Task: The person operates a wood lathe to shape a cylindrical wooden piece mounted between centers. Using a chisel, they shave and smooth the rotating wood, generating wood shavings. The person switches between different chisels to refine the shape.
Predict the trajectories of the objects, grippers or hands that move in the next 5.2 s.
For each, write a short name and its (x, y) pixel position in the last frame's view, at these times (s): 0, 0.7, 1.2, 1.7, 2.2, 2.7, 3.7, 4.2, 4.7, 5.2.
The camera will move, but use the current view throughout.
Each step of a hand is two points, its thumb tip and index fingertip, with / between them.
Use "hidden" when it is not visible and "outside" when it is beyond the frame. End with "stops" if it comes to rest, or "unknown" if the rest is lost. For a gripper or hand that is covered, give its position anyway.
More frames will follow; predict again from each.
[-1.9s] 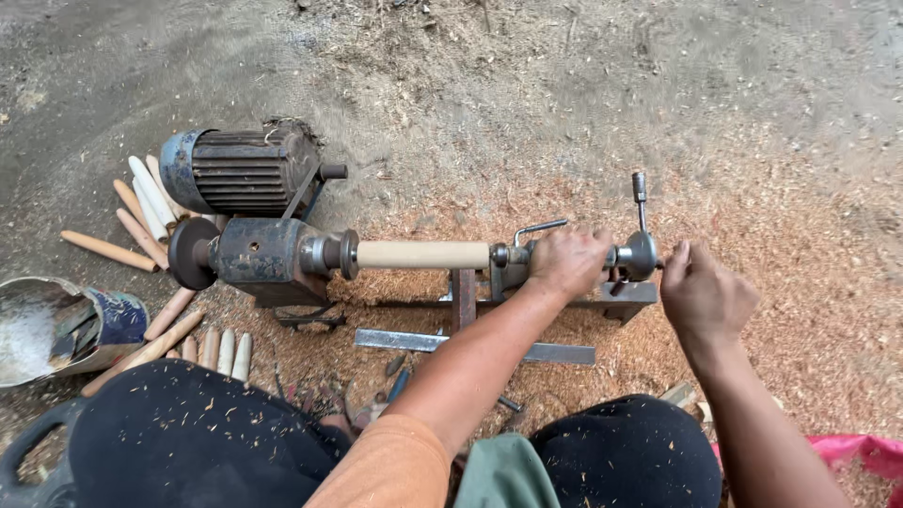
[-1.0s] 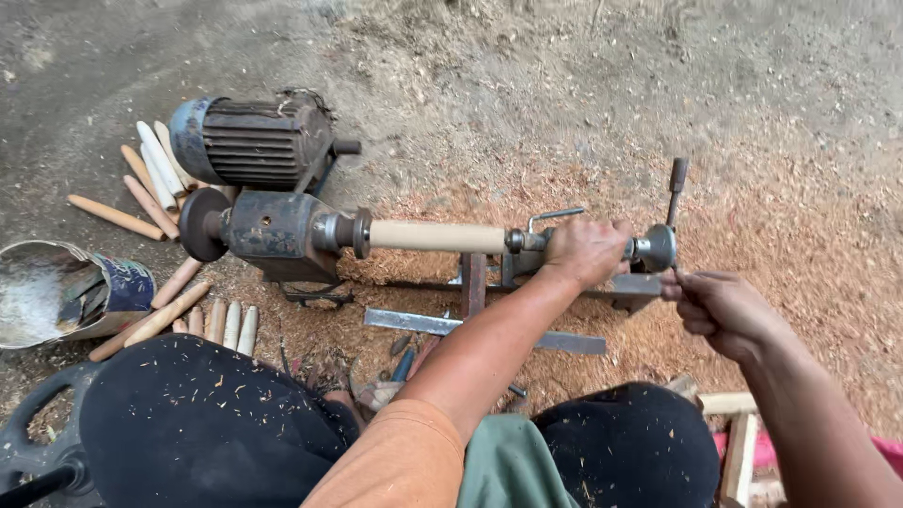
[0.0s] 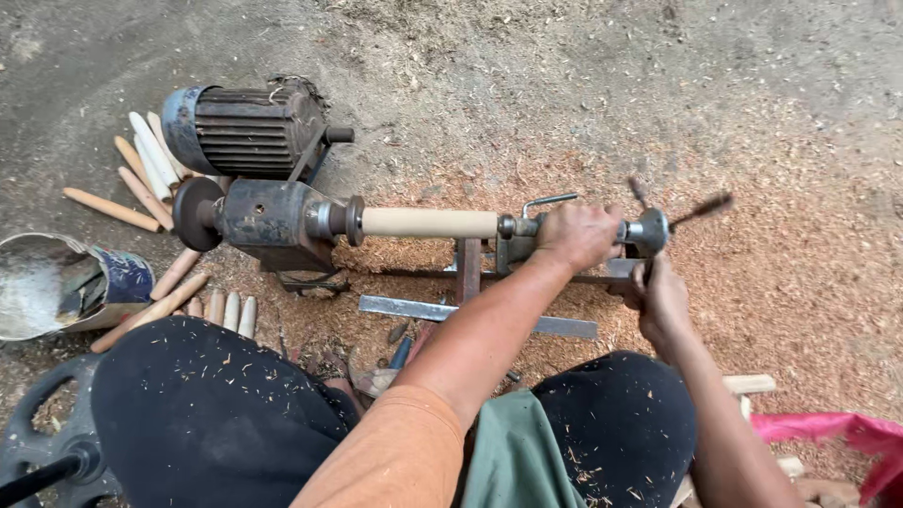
metal tool rest bar: (454, 315) (454, 315) (454, 315) (479, 328) (509, 288) (489, 261) (484, 260) (481, 267) (487, 268) (487, 272)
bent metal locking lever: (512, 375) (512, 375) (512, 375) (508, 384) (486, 333) (476, 317) (471, 307) stops
left hand: (619, 258)/(597, 223) (619, 256)/(596, 223) (625, 255)/(604, 221) (512, 310)/(507, 318) (484, 304)/(477, 298) (483, 276)/(475, 276) (477, 279)/(469, 280) (474, 290)/(467, 294) stops
right hand: (655, 243)/(646, 266) (594, 162)/(595, 168) (658, 223)/(636, 242) (529, 387)/(555, 381) (505, 331)/(515, 329) (490, 314)/(506, 309) (478, 300)/(501, 302) (481, 311)/(495, 313) stops

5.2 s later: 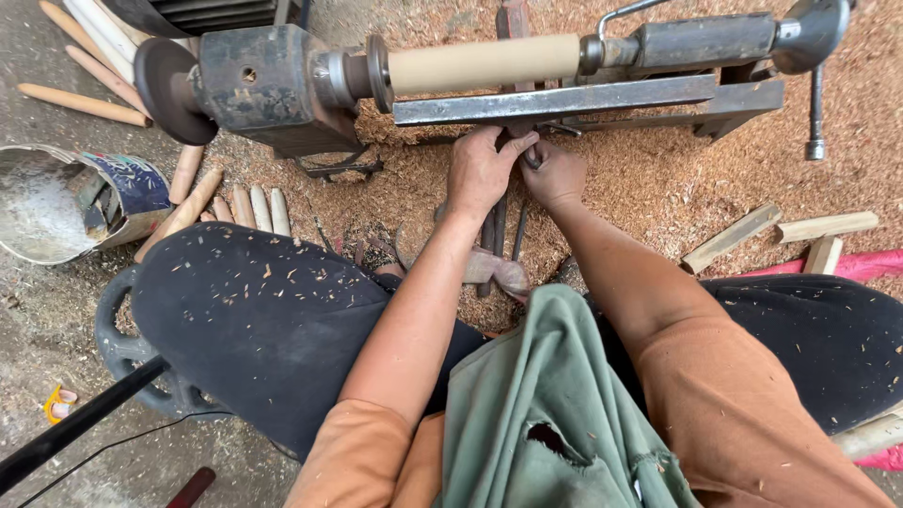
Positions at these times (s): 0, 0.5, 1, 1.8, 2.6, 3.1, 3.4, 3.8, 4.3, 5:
bent metal locking lever: (532, 158) (561, 175) stops
narrow steel chisel: (499, 230) (504, 188) (516, 200) (531, 116) (452, 119) (424, 115) (453, 112) (500, 102) (547, 98) (495, 95)
left hand: (531, 140)/(514, 135) (473, 153)/(449, 128) (499, 143)/(518, 167) (524, 98)/(539, 124) (443, 105)/(476, 132) (415, 108)/(446, 128) (443, 105)/(473, 127) (493, 104)/(516, 131) (542, 98)/(563, 134) (490, 98)/(513, 128)
right hand: (523, 156)/(538, 156) (496, 189)/(502, 193) (536, 187)/(504, 220) (547, 115)/(527, 166) (464, 121)/(445, 157) (434, 125)/(408, 160) (461, 123)/(434, 161) (515, 121)/(485, 158) (570, 115)/(536, 156) (513, 115)/(485, 155)

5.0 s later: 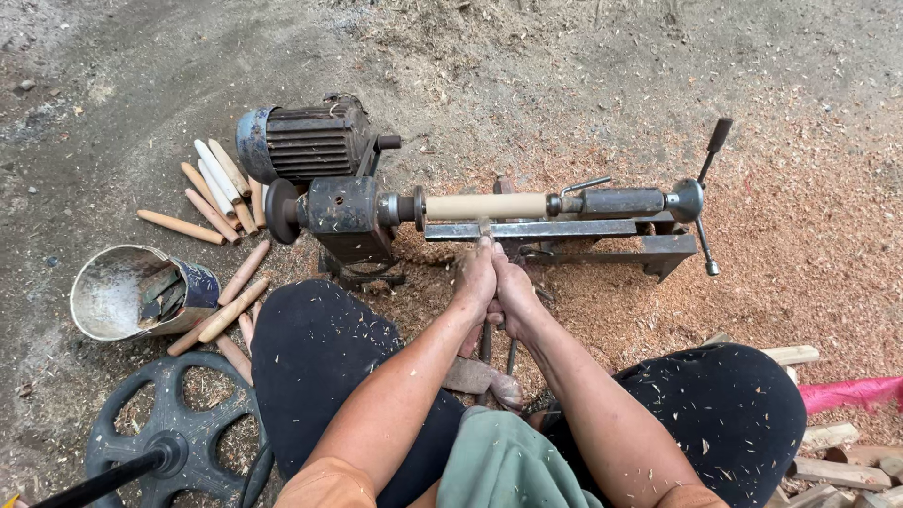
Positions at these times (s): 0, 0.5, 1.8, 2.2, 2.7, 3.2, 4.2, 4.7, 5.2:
narrow steel chisel: (485, 240) (471, 240) (519, 351) stops
wide flat steel chisel: (485, 343) (485, 343) (482, 339) (511, 288) (496, 261) (491, 246) (486, 241) (495, 240) (496, 240)
left hand: (482, 239)/(498, 260) (467, 240)/(484, 256) (468, 283)/(456, 303) (512, 292)/(505, 311) (493, 242)/(513, 262) (489, 238)/(508, 261) (484, 239)/(503, 257) (493, 237)/(506, 264) (494, 235)/(512, 253)
right hand: (497, 247)/(478, 272) (482, 250)/(464, 273) (474, 358)/(490, 347) (504, 316)/(493, 295) (502, 255)/(489, 273) (499, 251)/(483, 262) (497, 255)/(479, 259) (503, 257)/(487, 263) (503, 251)/(485, 259)

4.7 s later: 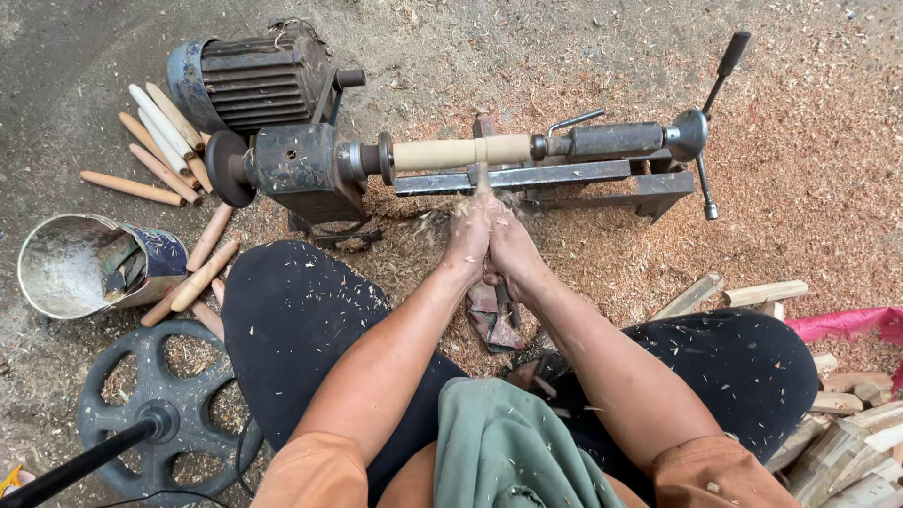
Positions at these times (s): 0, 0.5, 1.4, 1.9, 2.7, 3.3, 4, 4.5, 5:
wide flat steel chisel: (481, 192) (482, 192) (500, 191) (494, 190) (497, 192) (500, 194) (497, 189) (503, 187) (504, 185)
left hand: (479, 188)/(494, 217) (479, 186)/(500, 204) (499, 187)/(517, 207) (496, 190)/(511, 209) (492, 188)/(510, 210) (498, 192)/(516, 214) (497, 184)/(511, 207) (502, 182)/(518, 207) (502, 178)/(520, 204)
right hand: (490, 211)/(474, 217) (489, 204)/(471, 213) (510, 200)/(491, 213) (500, 204)/(480, 207) (500, 205)/(486, 213) (509, 220)/(494, 220) (513, 215)/(500, 223) (516, 209)/(502, 222) (516, 198)/(495, 202)

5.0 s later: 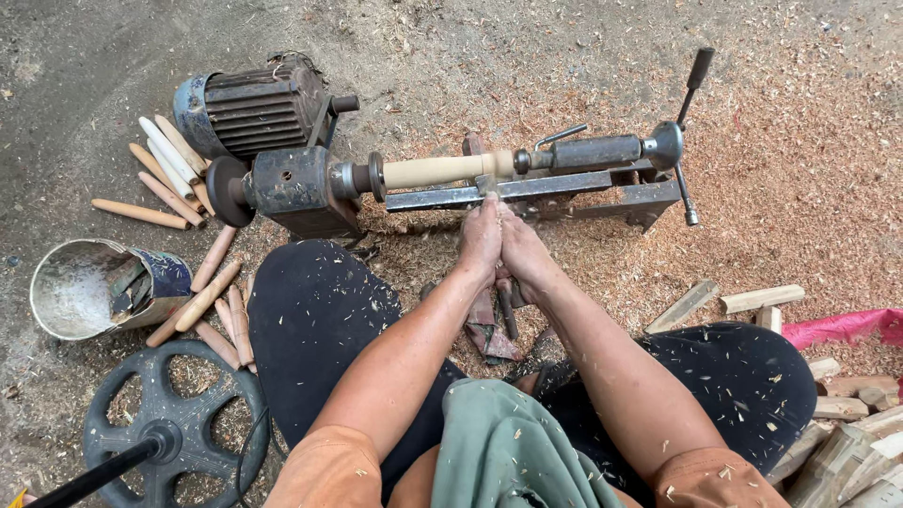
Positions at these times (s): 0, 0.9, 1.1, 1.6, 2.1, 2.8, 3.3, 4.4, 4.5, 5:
right hand: (500, 215)/(482, 219) (505, 223)/(493, 248) (509, 220)/(497, 245) (505, 215)/(487, 231) (503, 215)/(485, 233) (510, 210)/(492, 231) (510, 210)/(492, 239) (515, 203)/(501, 233) (514, 203)/(501, 233) (500, 206)/(485, 235)

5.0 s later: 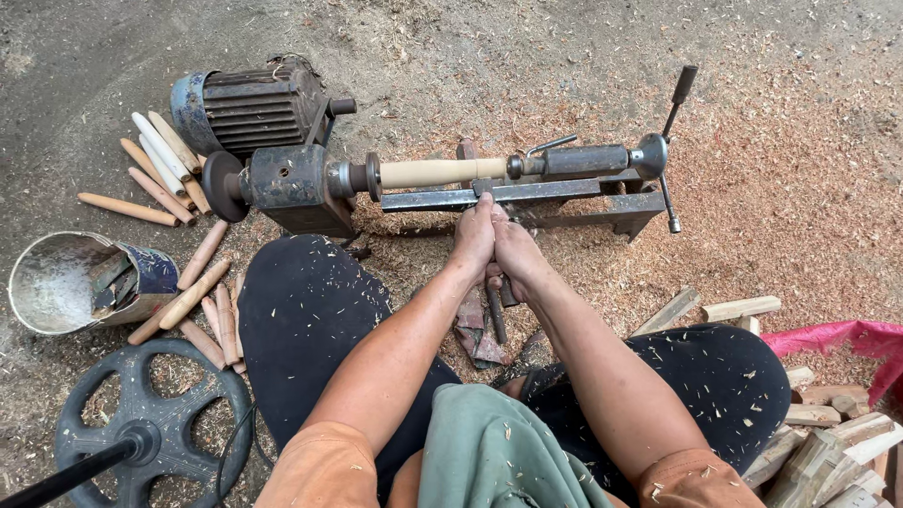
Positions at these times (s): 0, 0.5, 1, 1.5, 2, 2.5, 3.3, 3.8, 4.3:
wide flat steel chisel: (485, 203) (488, 202) (504, 205) (500, 203) (501, 208) (510, 203) (480, 203) (453, 210) (436, 213)
left hand: (484, 194)/(502, 222) (486, 196)/(504, 223) (500, 195)/(520, 223) (495, 192)/(518, 220) (498, 198)/(520, 224) (508, 195)/(526, 222) (480, 197)/(497, 222) (457, 202)/(475, 227) (437, 205)/(452, 231)
right hand: (496, 209)/(481, 237) (500, 213)/(481, 237) (513, 206)/(498, 237) (509, 205)/(492, 237) (507, 213)/(500, 238) (519, 206)/(510, 235) (489, 212)/(471, 234) (458, 221)/(442, 242) (441, 228)/(425, 242)

